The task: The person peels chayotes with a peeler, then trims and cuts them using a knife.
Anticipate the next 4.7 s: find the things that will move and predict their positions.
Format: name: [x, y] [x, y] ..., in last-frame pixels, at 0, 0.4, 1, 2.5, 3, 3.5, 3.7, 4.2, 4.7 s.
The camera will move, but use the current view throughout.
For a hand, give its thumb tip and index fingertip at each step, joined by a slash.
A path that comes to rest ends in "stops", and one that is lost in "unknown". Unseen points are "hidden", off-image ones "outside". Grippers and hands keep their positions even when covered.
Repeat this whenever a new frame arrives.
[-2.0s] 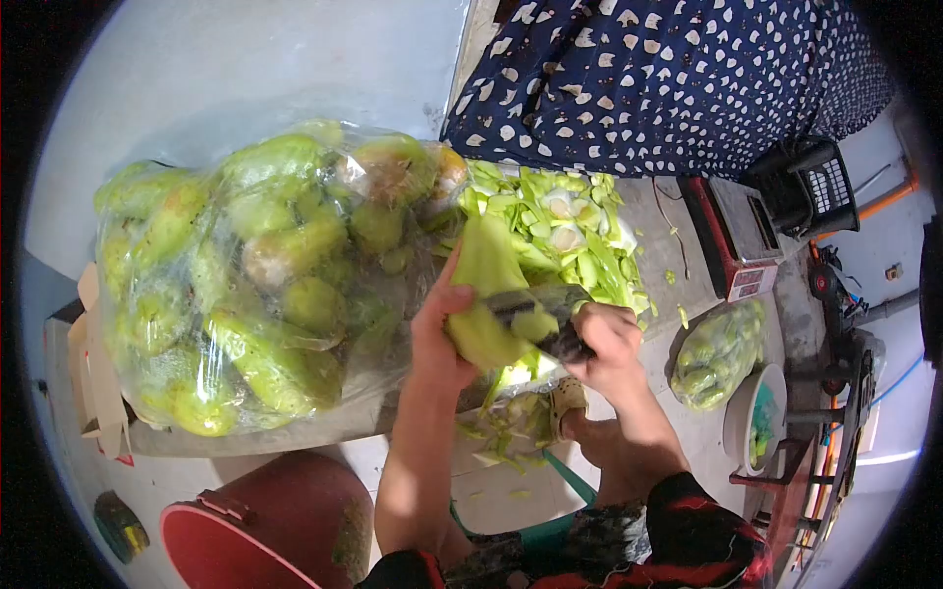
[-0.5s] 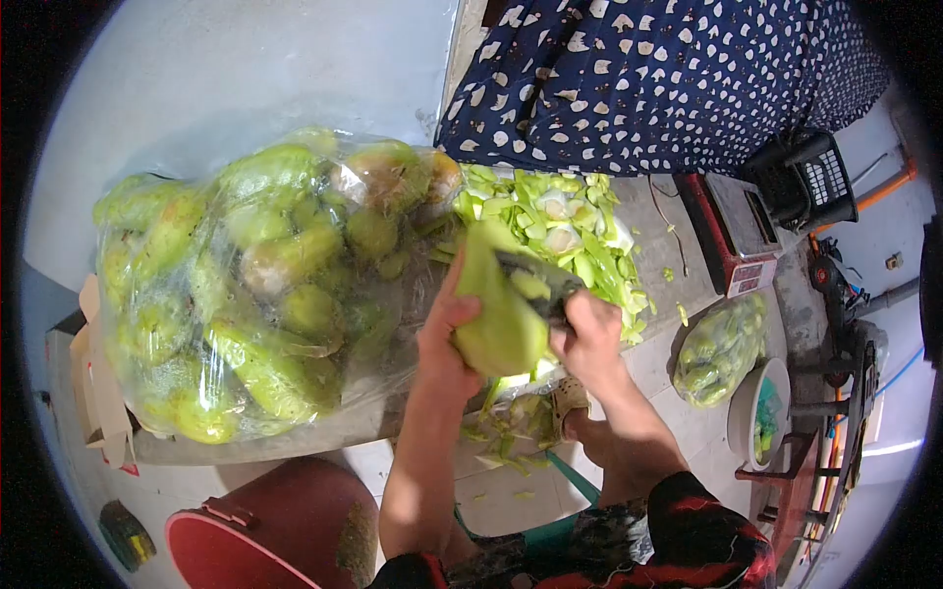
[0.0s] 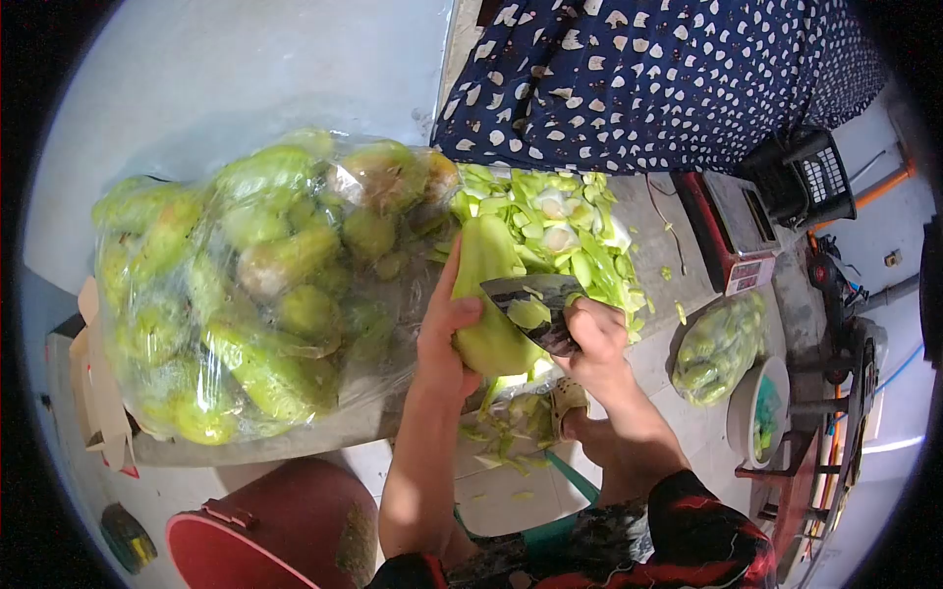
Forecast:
peeled green chayote: [489, 299] [496, 306] [480, 287] [488, 302] [496, 306] [482, 292] [481, 292] [486, 294] [514, 308]
cleaver with black patterned blade: [536, 308] [543, 294] [600, 246] [546, 305] [547, 290] [538, 317] [537, 316] [544, 316] [574, 248]
left hand: [471, 307]/[480, 236] [480, 310]/[486, 230] [428, 278]/[469, 248] [449, 299]/[480, 242] [454, 308]/[481, 245] [447, 299]/[478, 242] [447, 299]/[478, 242] [443, 302]/[483, 243] [466, 312]/[512, 256]
right hand: [542, 333]/[571, 328] [551, 323]/[570, 320] [603, 273]/[618, 286] [560, 321]/[581, 323] [567, 319]/[580, 321] [541, 342]/[576, 336] [540, 334]/[568, 329] [556, 341]/[581, 334] [584, 282]/[597, 284]

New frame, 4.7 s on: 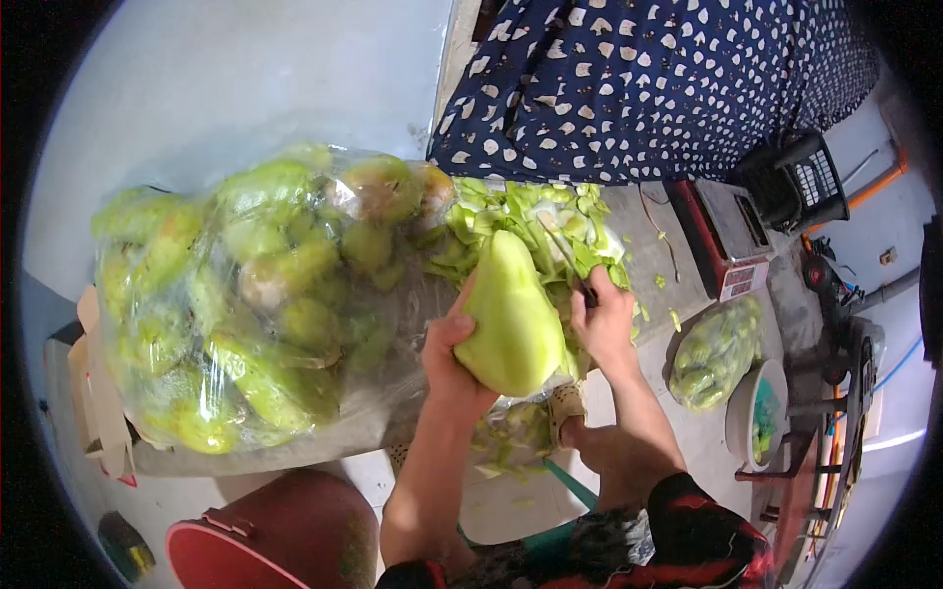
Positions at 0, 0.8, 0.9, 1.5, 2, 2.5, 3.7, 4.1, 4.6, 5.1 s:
peeled green chayote: [510, 318] [476, 294] [470, 294] [471, 299] [511, 319] [477, 292] [486, 307] [524, 320] [473, 294] [461, 297]
cleaver with black patterned blade: [567, 259] [527, 362] [538, 321] [540, 347] [564, 269] [539, 345] [544, 329] [560, 265] [544, 331] [527, 314]
left hand: [463, 322]/[507, 268] [436, 294]/[475, 259] [429, 293]/[464, 255] [439, 306]/[474, 251] [473, 315]/[516, 268] [427, 287]/[466, 264] [462, 306]/[483, 257] [486, 319]/[515, 272] [419, 286]/[468, 263] [411, 290]/[452, 262]
right hand: [578, 292]/[591, 294] [551, 373]/[567, 365] [549, 346]/[571, 341] [549, 356]/[579, 351] [569, 294]/[583, 297] [557, 354]/[579, 347] [559, 342]/[578, 343] [571, 302]/[586, 300] [556, 341]/[579, 338] [531, 343]/[560, 333]

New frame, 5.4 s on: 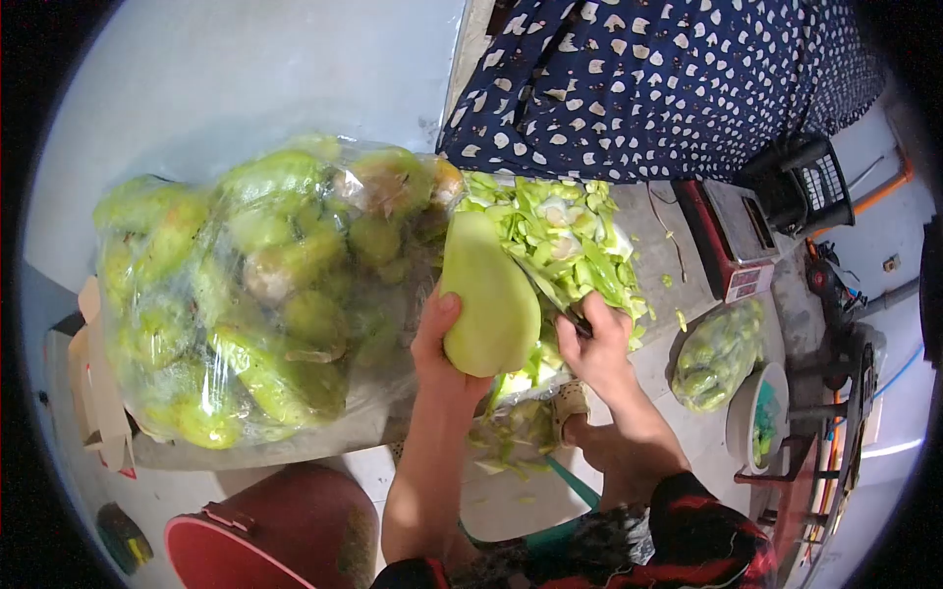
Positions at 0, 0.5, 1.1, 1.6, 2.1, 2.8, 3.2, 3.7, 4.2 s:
peeled green chayote: [488, 297] [499, 304] [532, 314] [492, 297] [471, 299] [480, 304] [490, 315] [521, 319] [463, 296]
cleaver with black patterned blade: [548, 293] [554, 301] [559, 272] [564, 304] [520, 373] [538, 318] [542, 308] [579, 252] [532, 361]
left hand: [430, 293]/[473, 260] [461, 302]/[497, 265] [493, 313]/[532, 272] [434, 278]/[484, 261] [431, 283]/[473, 265] [442, 296]/[477, 258] [461, 316]/[489, 254] [483, 317]/[528, 272] [412, 278]/[456, 261]
right hand: [563, 314]/[581, 324] [568, 327]/[587, 327] [571, 305]/[587, 304] [572, 323]/[596, 322] [545, 379]/[561, 369] [559, 340]/[577, 337] [558, 336]/[572, 334] [589, 285]/[599, 286] [553, 367]/[569, 355]

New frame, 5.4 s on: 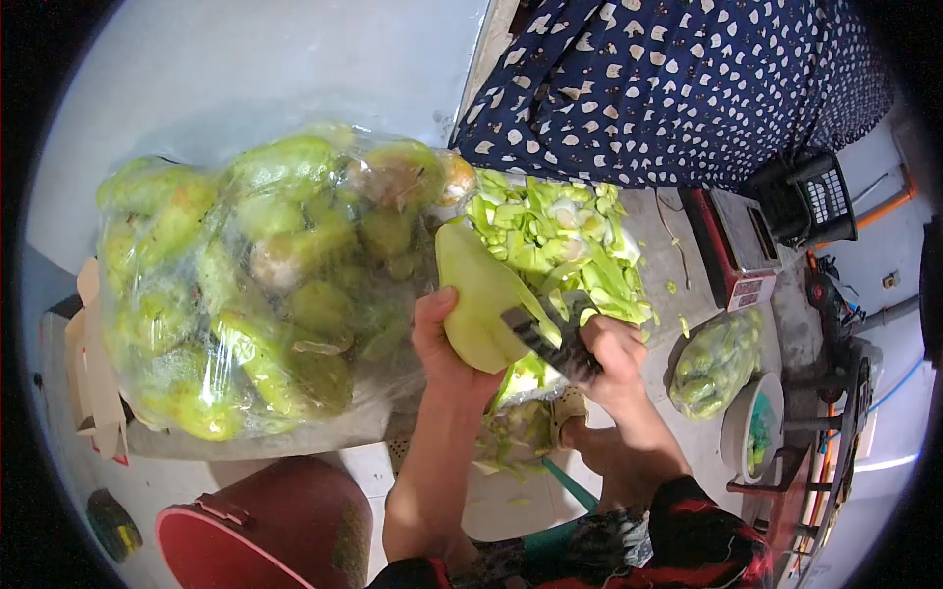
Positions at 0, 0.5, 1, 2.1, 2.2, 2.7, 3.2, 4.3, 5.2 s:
peeled green chayote: [483, 297] [507, 313] [528, 319] [489, 289] [488, 289] [488, 290] [488, 294] [501, 292] [486, 287]
cleaver with black patterned blade: [554, 333] [554, 318] [557, 297] [552, 346] [541, 357] [550, 345] [556, 322] [619, 247] [553, 315]
left hand: [426, 290]/[476, 250] [473, 309]/[517, 262] [488, 323]/[541, 270] [446, 277]/[490, 255] [444, 281]/[492, 257] [452, 282]/[489, 254] [453, 286]/[491, 249] [460, 271]/[500, 252] [454, 279]/[482, 251]
right hand: [561, 342]/[586, 339] [572, 339]/[594, 341] [572, 331]/[599, 331] [571, 363]/[587, 343] [568, 374]/[580, 350] [569, 364]/[587, 345] [572, 335]/[591, 333] [612, 277]/[620, 278] [574, 341]/[590, 328]

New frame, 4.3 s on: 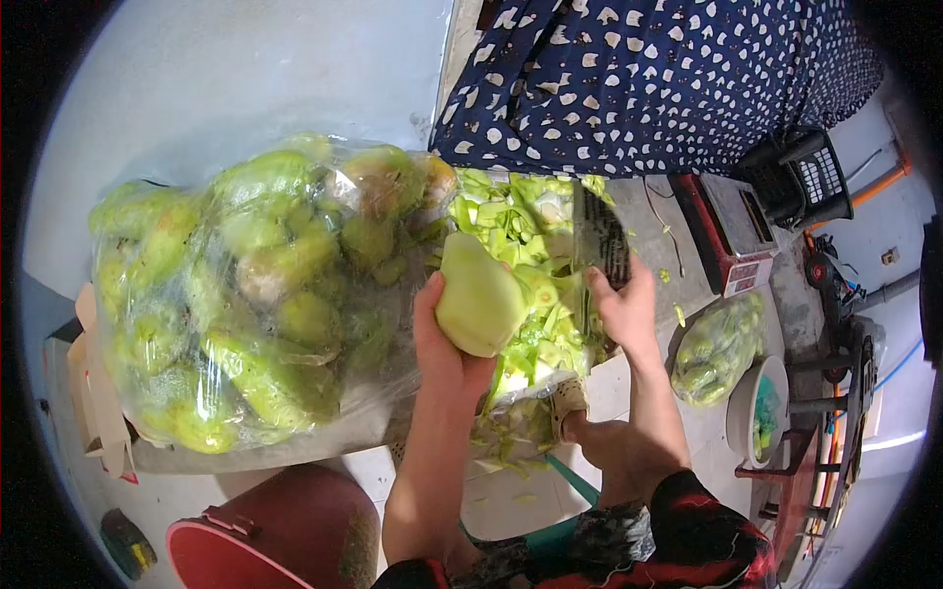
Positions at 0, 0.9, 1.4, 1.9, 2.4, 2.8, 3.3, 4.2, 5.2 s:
peeled green chayote: [479, 294] [463, 291] [472, 296] [483, 303] [504, 313] [465, 284] [482, 282] [516, 307] [473, 288]
cleaver with black patterned blade: [603, 240] [534, 314] [537, 327] [543, 292] [552, 262] [564, 274] [525, 351] [555, 271] [539, 306]
left hand: [435, 276]/[477, 254] [428, 285]/[458, 254] [447, 299]/[474, 250] [452, 306]/[480, 255] [455, 300]/[510, 275] [416, 277]/[452, 254] [441, 287]/[479, 261] [469, 298]/[515, 274] [447, 277]/[470, 262]
right hand: [597, 271]/[606, 272] [558, 339]/[573, 326] [558, 342]/[578, 334] [557, 323]/[576, 316] [572, 295]/[584, 286] [581, 308]/[595, 300] [555, 362]/[570, 354] [578, 300]/[591, 301] [552, 332]/[575, 326]

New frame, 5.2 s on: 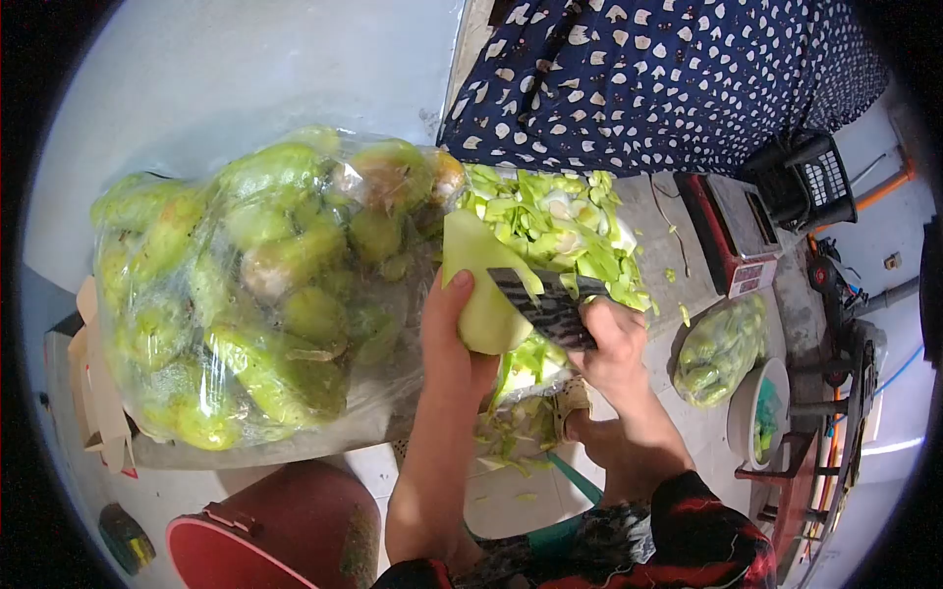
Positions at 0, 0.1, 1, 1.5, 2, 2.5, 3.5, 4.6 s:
peeled green chayote: [485, 284] [484, 285] [511, 295] [484, 282] [482, 287] [498, 287] [519, 302] [487, 284]
cleaver with black patterned blade: [550, 303] [549, 306] [602, 244] [532, 340] [535, 316] [551, 336] [580, 258] [540, 348]
left hand: [459, 273]/[482, 257] [454, 274]/[476, 255] [466, 275]/[511, 263] [436, 270]/[485, 251] [434, 274]/[477, 251] [452, 272]/[494, 254] [468, 277]/[520, 267] [438, 273]/[493, 254]
right hand: [562, 329]/[585, 324] [561, 329]/[588, 329] [596, 278]/[610, 279] [566, 353]/[580, 343] [569, 341]/[583, 337] [564, 359]/[599, 350] [591, 291]/[608, 294] [568, 359]/[583, 347]

